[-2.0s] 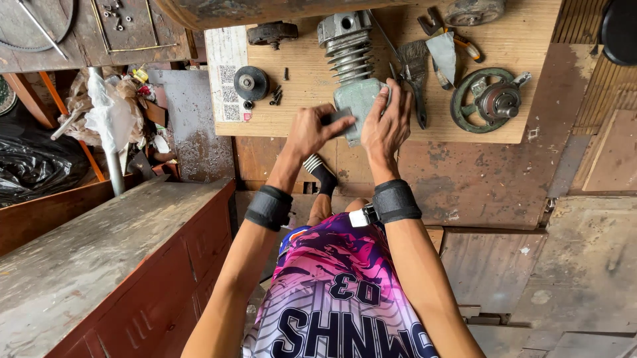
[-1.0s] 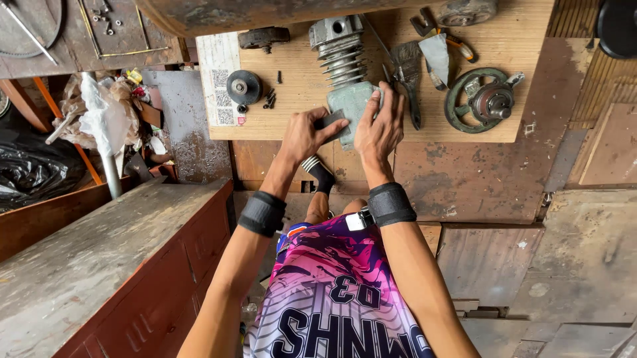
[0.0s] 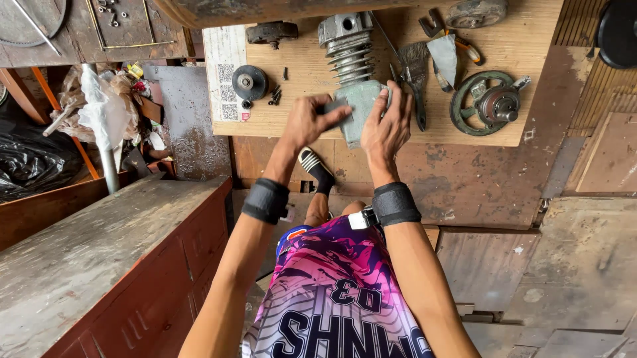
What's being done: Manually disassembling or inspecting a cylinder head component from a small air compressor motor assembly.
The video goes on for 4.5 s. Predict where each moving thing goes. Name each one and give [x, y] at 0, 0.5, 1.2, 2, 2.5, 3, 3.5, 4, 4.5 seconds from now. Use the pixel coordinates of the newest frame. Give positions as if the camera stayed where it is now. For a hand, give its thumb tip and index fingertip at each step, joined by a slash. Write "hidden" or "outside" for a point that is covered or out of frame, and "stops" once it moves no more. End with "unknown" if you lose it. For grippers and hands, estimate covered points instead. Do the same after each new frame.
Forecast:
grey finned compressor pump: [353, 74] [354, 74] [353, 72] [355, 73] [350, 77] [328, 73] [303, 82] stops
dark grey sandpaper piece: [335, 106] [337, 102] [342, 121] [347, 107] [339, 96] [368, 96] [341, 119] [336, 108] [335, 110]
left hand: [348, 107]/[335, 116] [349, 99]/[331, 114] [353, 121]/[344, 122] [362, 117]/[340, 114] [329, 97]/[324, 111] [367, 129]/[364, 112] [282, 120]/[282, 110] stops
right hand: [386, 91]/[392, 81] [387, 91]/[392, 81] [390, 90]/[393, 79] [394, 92]/[392, 80] [385, 94]/[395, 80] [366, 110]/[375, 80] [345, 134]/[325, 118] [340, 125]/[322, 110] [335, 127]/[318, 108]

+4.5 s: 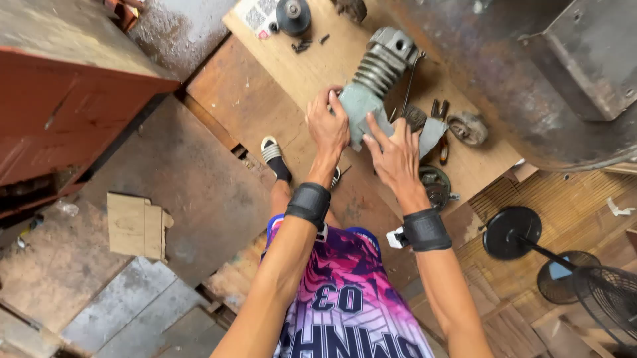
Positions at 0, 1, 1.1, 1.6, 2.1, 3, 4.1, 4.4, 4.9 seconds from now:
grey finned compressor pump: [371, 85] [368, 80] [368, 80] [367, 79] [367, 76] [368, 75] [367, 68] [364, 71] [362, 71]
dark grey sandpaper piece: [378, 125] [374, 118] [374, 111] [374, 110] [372, 112] [371, 112] [355, 88] [365, 110] [365, 105]
left hand: [334, 91]/[339, 86] [332, 89]/[338, 83] [332, 90]/[339, 85] [332, 89]/[339, 83] [331, 89]/[337, 84] [331, 89]/[337, 82] [316, 83]/[333, 71] [316, 82]/[332, 70] [313, 81]/[329, 69]
right hand: [365, 136]/[368, 111] [363, 130]/[365, 106] [362, 123]/[364, 99] [362, 124]/[364, 99] [363, 129]/[363, 103] [367, 127]/[367, 107] [352, 106]/[346, 87] [360, 128]/[351, 111] [363, 120]/[349, 106]

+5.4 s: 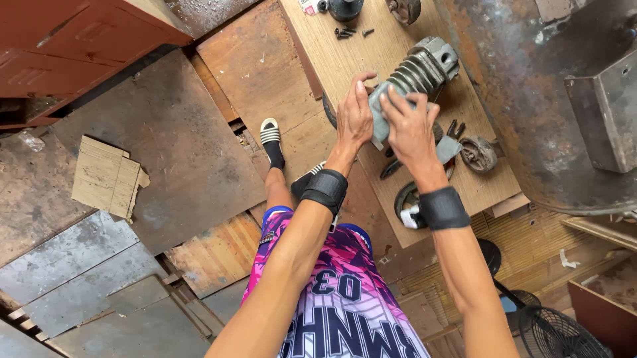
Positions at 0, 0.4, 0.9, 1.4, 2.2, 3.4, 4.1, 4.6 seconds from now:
grey finned compressor pump: [408, 84] [410, 81] [409, 80] [408, 84] [410, 90] [409, 99] [402, 90] [407, 79]
dark grey sandpaper piece: [395, 95] [396, 91] [395, 92] [386, 100] [392, 101] [383, 134] [376, 108] [378, 100]
left hand: [359, 83]/[374, 76] [359, 83]/[372, 74] [357, 84]/[372, 76] [353, 88]/[366, 74] [361, 96]/[368, 86] [369, 78]/[376, 78] [338, 78]/[343, 77] [325, 69]/[341, 69]
right hand: [386, 116]/[383, 98] [386, 107]/[382, 89] [383, 109]/[381, 90] [391, 119]/[378, 100] [402, 122]/[381, 103] [377, 149]/[377, 127] [367, 124]/[365, 103] [373, 123]/[365, 100]

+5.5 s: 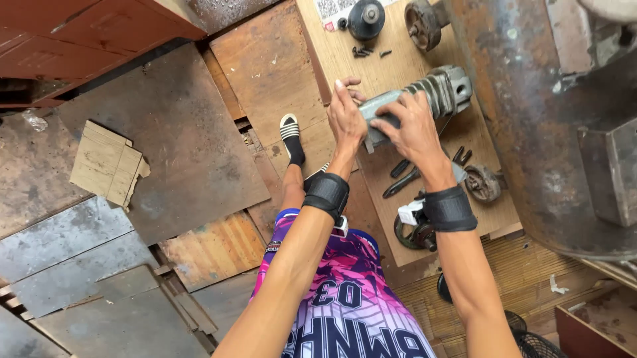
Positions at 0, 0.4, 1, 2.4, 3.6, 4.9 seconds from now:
dark grey sandpaper piece: [385, 123] [373, 118] [375, 121] [375, 132] [374, 128] [376, 120]
right hand: [374, 123]/[382, 111] [372, 104]/[375, 101] [377, 110]/[378, 108] [374, 123]/[379, 121] [375, 116]/[378, 115] [378, 105]/[382, 105]

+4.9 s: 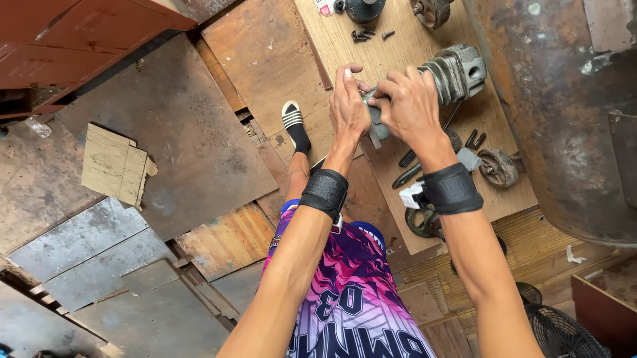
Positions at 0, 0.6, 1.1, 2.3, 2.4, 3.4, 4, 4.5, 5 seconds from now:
dark grey sandpaper piece: [375, 113] [378, 122] [378, 121] [389, 127] [386, 122] [388, 140] [381, 141] [380, 143] [382, 146]
right hand: [376, 98]/[381, 97] [377, 105]/[383, 106] [377, 108]/[384, 107] [384, 115]/[395, 115] [383, 107]/[394, 107] [384, 125]/[392, 128] [380, 125]/[386, 127] [379, 125]/[387, 129] [380, 134]/[388, 136]

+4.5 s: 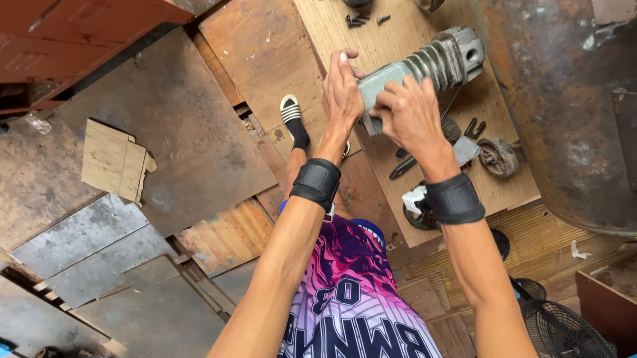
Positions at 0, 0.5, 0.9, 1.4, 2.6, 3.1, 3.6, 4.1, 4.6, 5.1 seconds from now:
dark grey sandpaper piece: [377, 121] [379, 125] [378, 127] [387, 116] [379, 127] [384, 124] [382, 130] [384, 134] [393, 128] [400, 127]
right hand: [376, 103]/[384, 106] [377, 113]/[385, 114] [378, 109]/[384, 111] [378, 109]/[387, 105] [374, 115]/[384, 118] [385, 111]/[393, 111] [379, 114]/[385, 116] [382, 120]/[388, 120] [387, 120]/[392, 118] [390, 116]/[397, 117]

